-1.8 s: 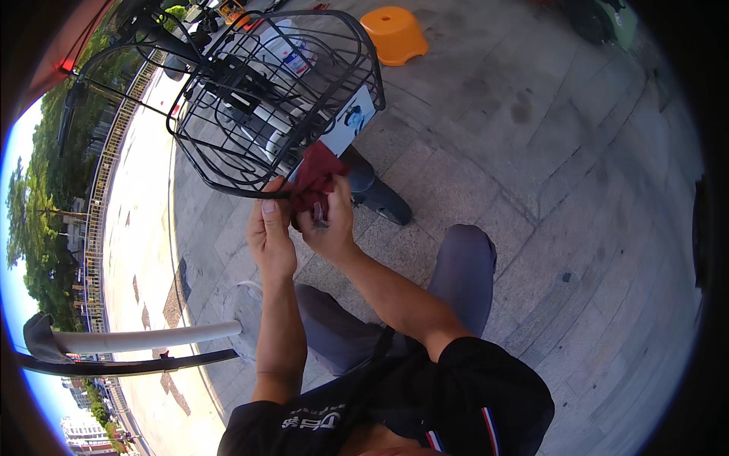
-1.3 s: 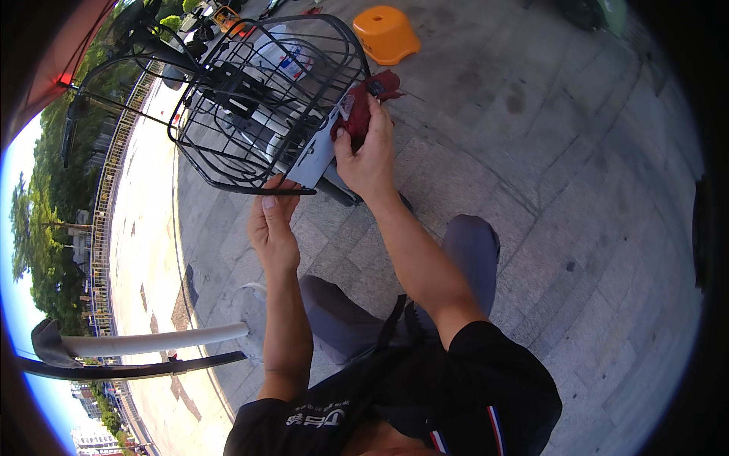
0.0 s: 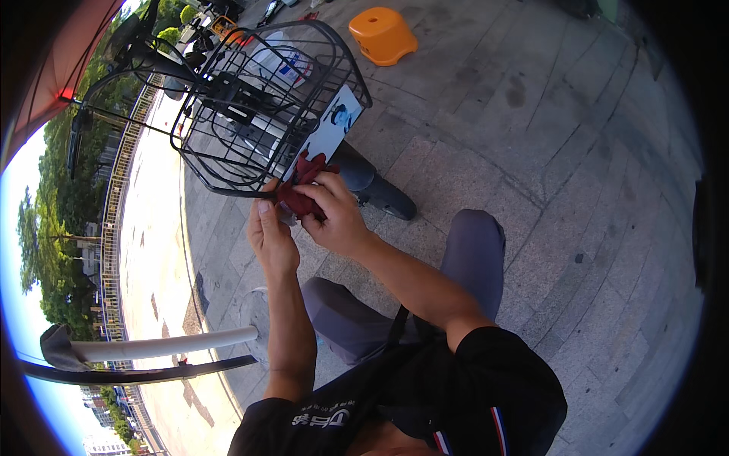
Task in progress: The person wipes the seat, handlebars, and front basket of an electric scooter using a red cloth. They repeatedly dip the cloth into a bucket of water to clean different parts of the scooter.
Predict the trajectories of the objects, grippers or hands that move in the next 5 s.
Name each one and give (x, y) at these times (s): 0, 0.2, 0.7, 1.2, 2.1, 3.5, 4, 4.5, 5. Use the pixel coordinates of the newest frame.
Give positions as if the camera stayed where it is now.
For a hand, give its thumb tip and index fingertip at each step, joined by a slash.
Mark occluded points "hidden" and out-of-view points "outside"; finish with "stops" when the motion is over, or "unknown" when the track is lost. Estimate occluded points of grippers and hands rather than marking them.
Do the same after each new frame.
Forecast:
red cloth: (303, 188) (340, 149) (318, 202) (410, 163) (326, 174) (342, 169) (369, 197) (357, 166) (363, 154)
white and black electric scooter with wire basket: (245, 108) (246, 103) (245, 104) (292, 147) stops
left hand: (260, 200)/(272, 180) (266, 197)/(276, 177) (269, 200)/(274, 177) (286, 235)/(280, 219) (364, 239)/(367, 234) (367, 239)/(368, 234) (356, 240)/(358, 234) (360, 242)/(362, 236) (369, 238)/(371, 231)
right hand: (308, 207)/(300, 184) (339, 165)/(338, 146) (322, 216)/(318, 190) (435, 151)/(413, 142) (334, 167)/(329, 159) (345, 198)/(343, 195) (383, 192)/(372, 190) (367, 178)/(356, 158) (347, 148)/(344, 140)

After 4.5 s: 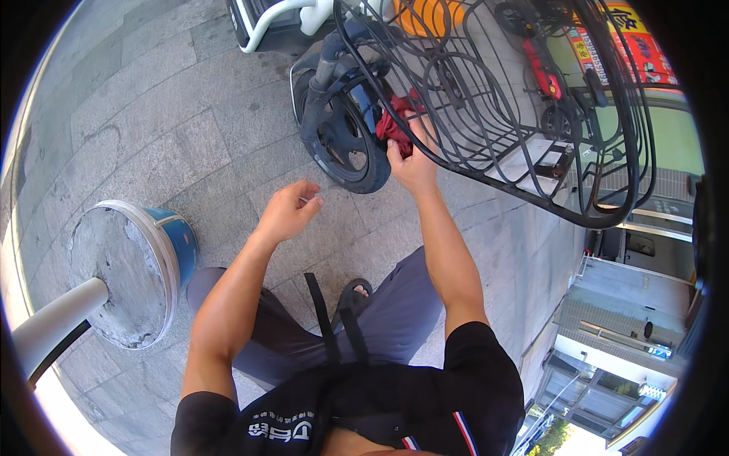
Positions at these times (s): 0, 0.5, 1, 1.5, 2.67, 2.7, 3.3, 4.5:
red cloth: (398, 121) (392, 105) (361, 163) (533, 219) outside outside outside outside
left hand: (320, 200)/(315, 190) (334, 202)/(330, 190) (318, 210)/(316, 206) (414, 331)/(397, 323) outside outside outside outside
right hand: (394, 140)/(409, 114) (383, 84)/(384, 72) (368, 177)/(374, 157) (547, 216)/(539, 210) outside outside outside outside

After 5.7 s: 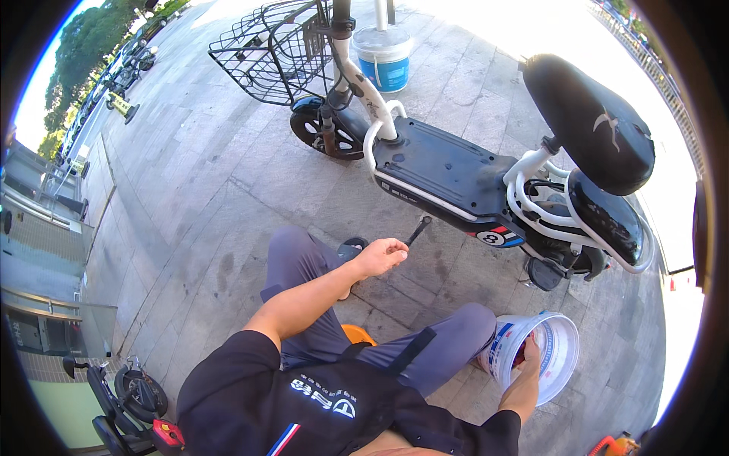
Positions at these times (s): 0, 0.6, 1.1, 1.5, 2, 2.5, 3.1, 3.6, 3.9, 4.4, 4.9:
red cloth: (523, 351) (586, 329) (396, 143) (386, 85) (357, 162) (339, 135) (355, 180) (360, 137) (355, 148) (344, 170) (345, 186)
white and black electric scooter with wire basket: (439, 169) (439, 169) (439, 169) (439, 169) (439, 169) (439, 169) (439, 169) (439, 169) (325, 104) (412, 157) (414, 153)
left hand: (406, 254)/(408, 252) (371, 236)/(371, 229) (306, 222)/(307, 215) (299, 225)/(302, 212) (295, 227)/(299, 211) (290, 236)/(294, 220) (287, 239)/(292, 221) (280, 177)/(282, 166) (214, 60)/(189, 31) (183, 139)/(179, 87) (229, 168)/(230, 145)
right hand: (524, 337)/(518, 341) (597, 324)/(597, 315) (400, 133)/(400, 128) (387, 97)/(391, 79) (363, 151)/(363, 146) (346, 126)/(345, 115) (362, 173)/(364, 170) (371, 129)/(366, 123) (389, 150)/(382, 144) (353, 159)/(346, 154) (349, 178)/(351, 177)

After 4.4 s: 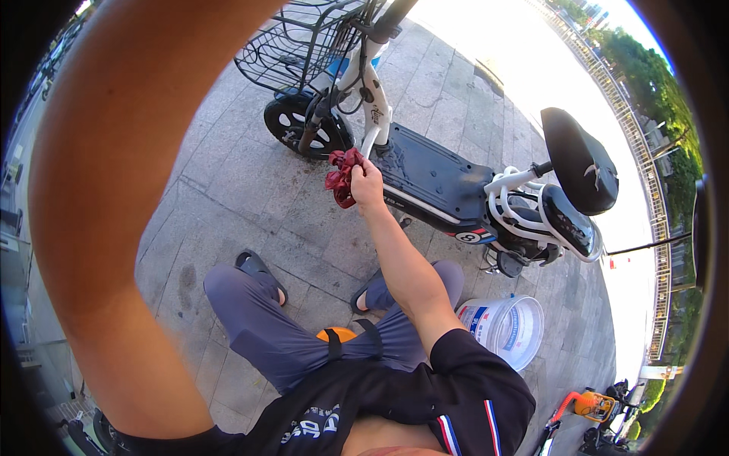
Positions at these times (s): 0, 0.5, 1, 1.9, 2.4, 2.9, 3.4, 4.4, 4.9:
red cloth: (343, 177) (330, 190) (326, 166) (320, 124) (323, 139) hidden hidden hidden (323, 138)
left hand: (438, 201)/(497, 135) (275, 188)/(273, 155) (248, 213)/(242, 196) (249, 221)/(245, 207) (248, 231)/(244, 218) (249, 240)/(244, 228) (250, 241)/(245, 231) (250, 236)/(247, 226) (251, 222)/(249, 213)
right hand: (354, 166)/(345, 160) (336, 182)/(335, 180) (320, 117)/(317, 106) (319, 137)/(313, 128) (336, 125)/(342, 113) (328, 110)/(337, 101) (329, 109)/(336, 95) (331, 114)/(339, 104) (329, 131)/(345, 120)

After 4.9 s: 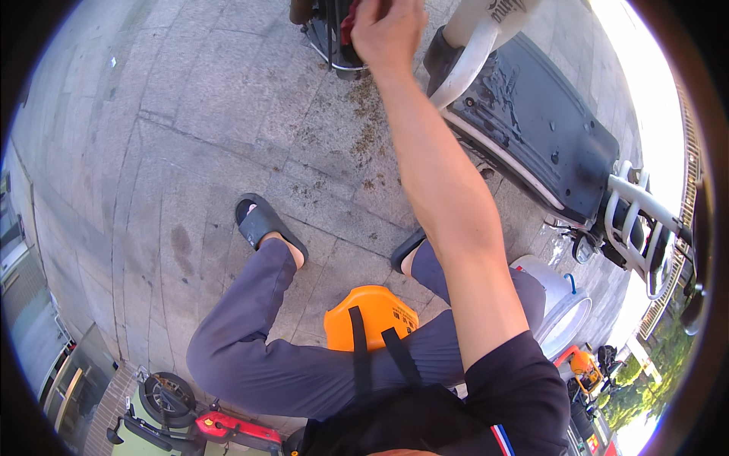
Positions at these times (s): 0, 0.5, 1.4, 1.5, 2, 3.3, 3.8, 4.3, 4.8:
red cloth: (352, 23) (365, 14) (345, 97) (351, 95) (353, 109) (337, 99) (344, 83) (333, 96) (351, 86)
left hand: (217, 295)/(206, 268) (24, 304)/(12, 256) (193, 250)/(191, 224) (201, 247)/(198, 221) (203, 232)/(201, 209) (168, 260)/(166, 234) (171, 269)/(169, 240) (176, 260)/(175, 235) (182, 260)/(180, 234)
right hand: (366, 9)/outside (371, 20)/(376, 4) (350, 84)/(357, 85) (359, 81)/(366, 81) (356, 101)/(373, 95) (347, 72)/(347, 72) (339, 80)/(364, 74) (340, 87)/(344, 80) (343, 89)/(360, 78)

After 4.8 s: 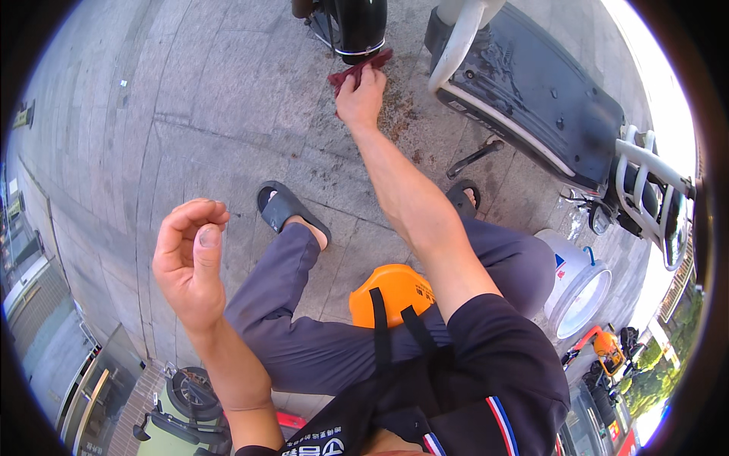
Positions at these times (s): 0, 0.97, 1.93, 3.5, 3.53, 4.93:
red cloth: (358, 71) (349, 72) (304, 10) (347, 64) (348, 57) outside
left hand: (210, 229)/(207, 207) (205, 242)/(202, 217) (206, 249)/(200, 224) (196, 268)/(191, 247) (196, 269)/(192, 247) (187, 243)/(188, 221)
right hand: (351, 75)/(366, 63) (345, 81)/(352, 61) outside (337, 46)/(342, 46) (340, 43)/(345, 43) outside

